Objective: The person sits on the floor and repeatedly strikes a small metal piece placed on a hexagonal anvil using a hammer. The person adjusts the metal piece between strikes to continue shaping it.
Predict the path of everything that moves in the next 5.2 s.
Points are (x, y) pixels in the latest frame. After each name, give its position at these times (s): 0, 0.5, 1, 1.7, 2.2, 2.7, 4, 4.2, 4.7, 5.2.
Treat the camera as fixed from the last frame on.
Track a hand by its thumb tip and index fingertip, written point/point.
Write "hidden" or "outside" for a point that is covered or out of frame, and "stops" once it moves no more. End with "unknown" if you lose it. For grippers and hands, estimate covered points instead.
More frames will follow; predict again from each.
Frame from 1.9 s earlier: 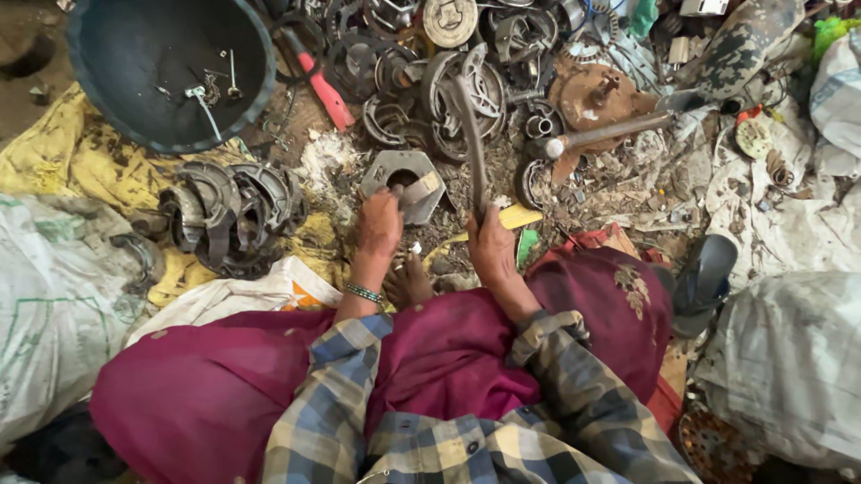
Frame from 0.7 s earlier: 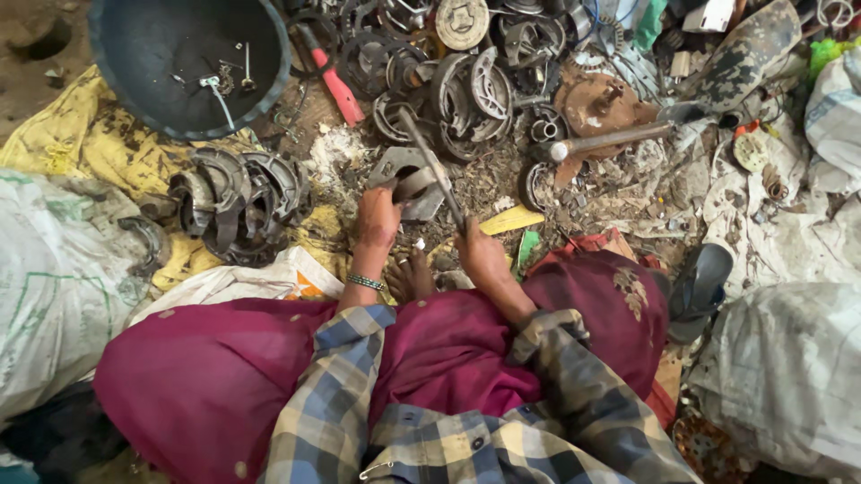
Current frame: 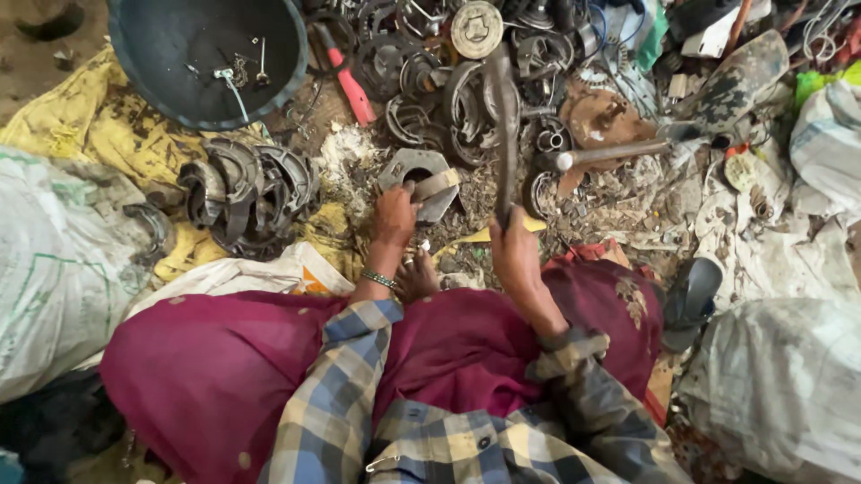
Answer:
long curved metal striking blade: (509, 134) (493, 137) (479, 144) (494, 172) (482, 176) (483, 174) (474, 177) (477, 178) (473, 150) (421, 172)
curved brake shoe with tan lining: (432, 186) (435, 186) (435, 189) (435, 189) (440, 177) (454, 180) (371, 163) (382, 169) (386, 165) (396, 164)
left hand: (419, 203)/(413, 189) (416, 193)/(411, 197) (413, 203)/(414, 194) (417, 205)/(415, 191) (438, 208)/(427, 170) (465, 186)/(449, 171) (353, 161)/(349, 156) (380, 153)/(369, 157) (371, 154)/(368, 169) (386, 152)/(376, 163)
right hand: (496, 226)/(510, 219) (493, 219)/(506, 217) (490, 224)/(502, 220) (484, 229)/(496, 228) (482, 238)/(494, 235) (478, 240)/(493, 236) (474, 241)/(489, 233) (473, 238)/(485, 234) (472, 238)/(483, 221) (434, 241)/(444, 233)

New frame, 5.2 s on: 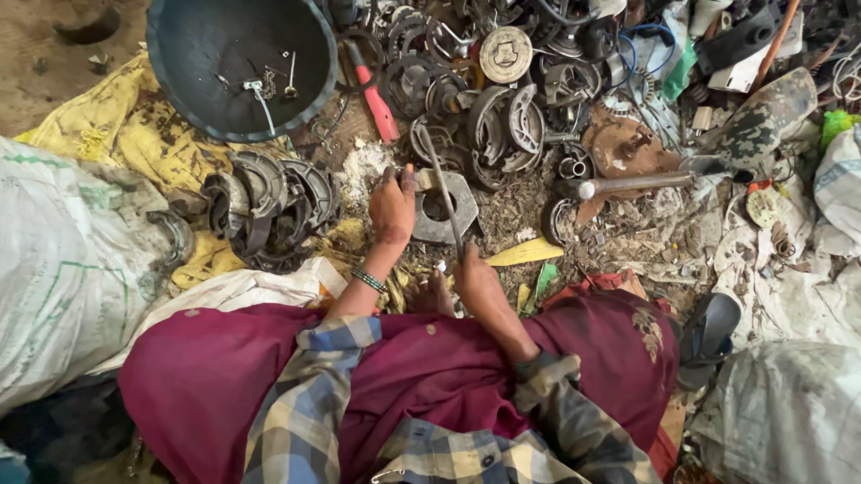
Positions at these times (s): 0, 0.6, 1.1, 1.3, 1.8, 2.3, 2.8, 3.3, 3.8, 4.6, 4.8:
long curved metal striking blade: (443, 188) (460, 178) (441, 178) (578, 125) (502, 140) (454, 131) (462, 149) (471, 172) (431, 186) (594, 208) (436, 186)
left hand: (410, 167)/(398, 177) (407, 166)/(397, 178) (411, 167)/(397, 176) (410, 170)/(397, 178) (392, 162)/(388, 173) (400, 167)/(392, 177) (405, 169)/(394, 181) (390, 163)/(384, 177) (394, 164)/(385, 180) stops
right hand: (451, 258)/(462, 250) (463, 242)/(474, 229) (454, 240)/(467, 234) (495, 233)/(500, 228) (484, 232)/(491, 226) (461, 236)/(470, 231) (461, 239)/(468, 235) (461, 239)/(466, 242) (444, 251)/(455, 251) (487, 247)/(488, 238) (458, 249)/(469, 242)

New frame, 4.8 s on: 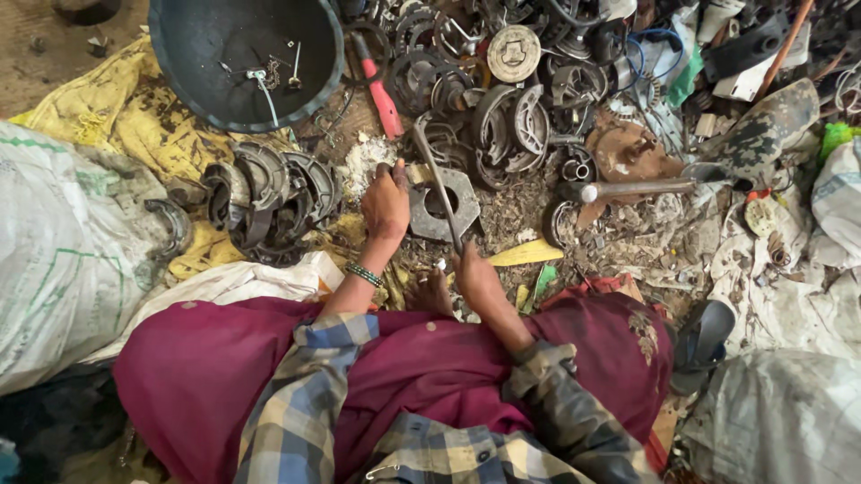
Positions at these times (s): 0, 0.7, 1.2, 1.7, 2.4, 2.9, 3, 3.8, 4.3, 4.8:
long curved metal striking blade: (439, 186) (470, 159) (450, 156) (447, 167) (589, 155) (529, 132) (639, 174) (444, 167) (440, 176) (467, 155)
left hand: (401, 163)/(392, 177) (400, 161)/(390, 173) (408, 163)/(397, 178) (412, 163)/(395, 176) stops
right hand: (458, 249)/(470, 242) (474, 248)/(483, 250) (458, 244)/(469, 244) (455, 238)/(469, 236) (495, 232)/(495, 226) (490, 231)/(495, 227) (503, 233)/(502, 225) (449, 235)/(461, 235) stops

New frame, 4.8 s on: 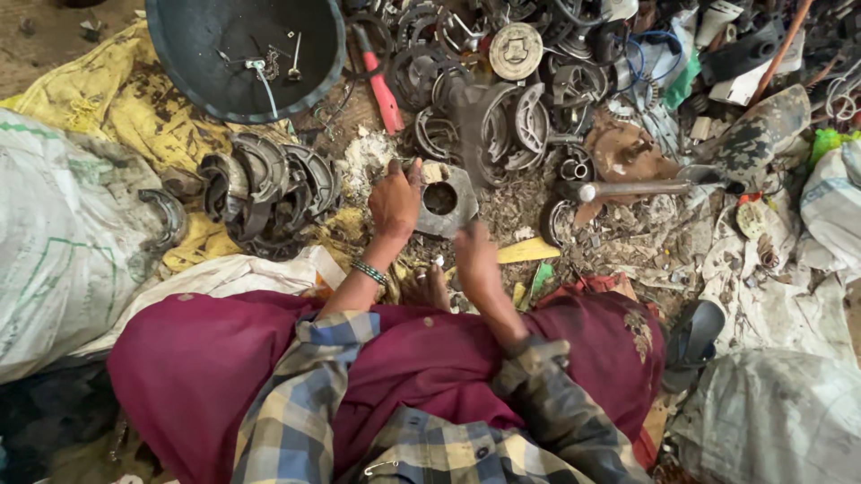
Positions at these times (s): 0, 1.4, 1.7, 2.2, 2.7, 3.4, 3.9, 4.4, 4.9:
long curved metal striking blade: (471, 155) (529, 153) (445, 176) (453, 184) (442, 177) (446, 160) (445, 163) (453, 173) (443, 172)
right hand: (456, 237)/(464, 237) (480, 237)/(481, 235) (447, 245)/(461, 242) (458, 246)/(469, 245) (453, 244)/(465, 237) (453, 244)/(466, 240) (449, 240)/(460, 240) (453, 240)/(461, 240) (444, 239)/(459, 232)

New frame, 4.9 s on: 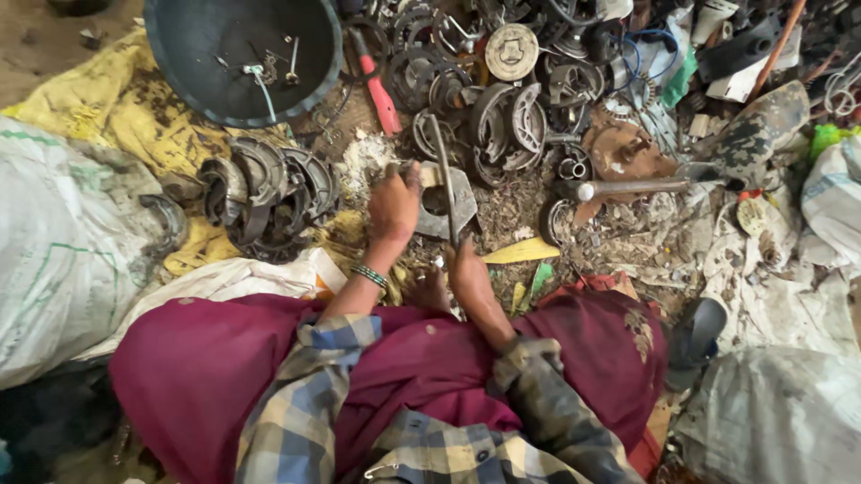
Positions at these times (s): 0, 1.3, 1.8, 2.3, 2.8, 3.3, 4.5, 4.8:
long curved metal striking blade: (445, 177) (531, 139) (503, 152) (483, 141) (478, 145) (479, 165) (526, 139) (446, 169)
right hand: (446, 243)/(462, 236) (483, 237)/(483, 234) (481, 238)/(484, 234) (473, 235)/(480, 239) (468, 240)/(476, 243) (469, 237)/(477, 239) (486, 234)/(489, 230) (453, 234)/(465, 234)

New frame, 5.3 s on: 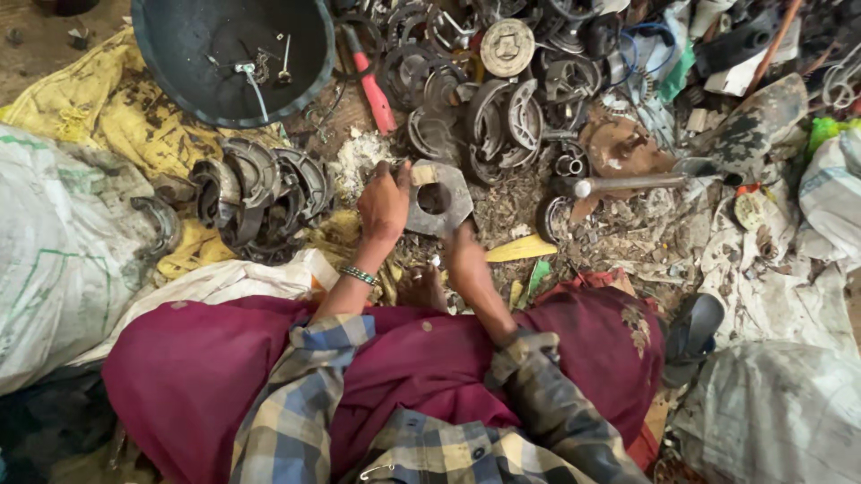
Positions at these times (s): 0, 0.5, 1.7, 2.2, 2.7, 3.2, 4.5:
long curved metal striking blade: (448, 172) (487, 160) (441, 170) (440, 175) (474, 149) (531, 176) (451, 150)
right hand: (447, 231)/(459, 232) (456, 232)/(460, 234) (449, 234)/(460, 234) (450, 235)/(460, 236) (449, 227)/(454, 226) (461, 219)/(463, 219) (455, 240)/(463, 241)

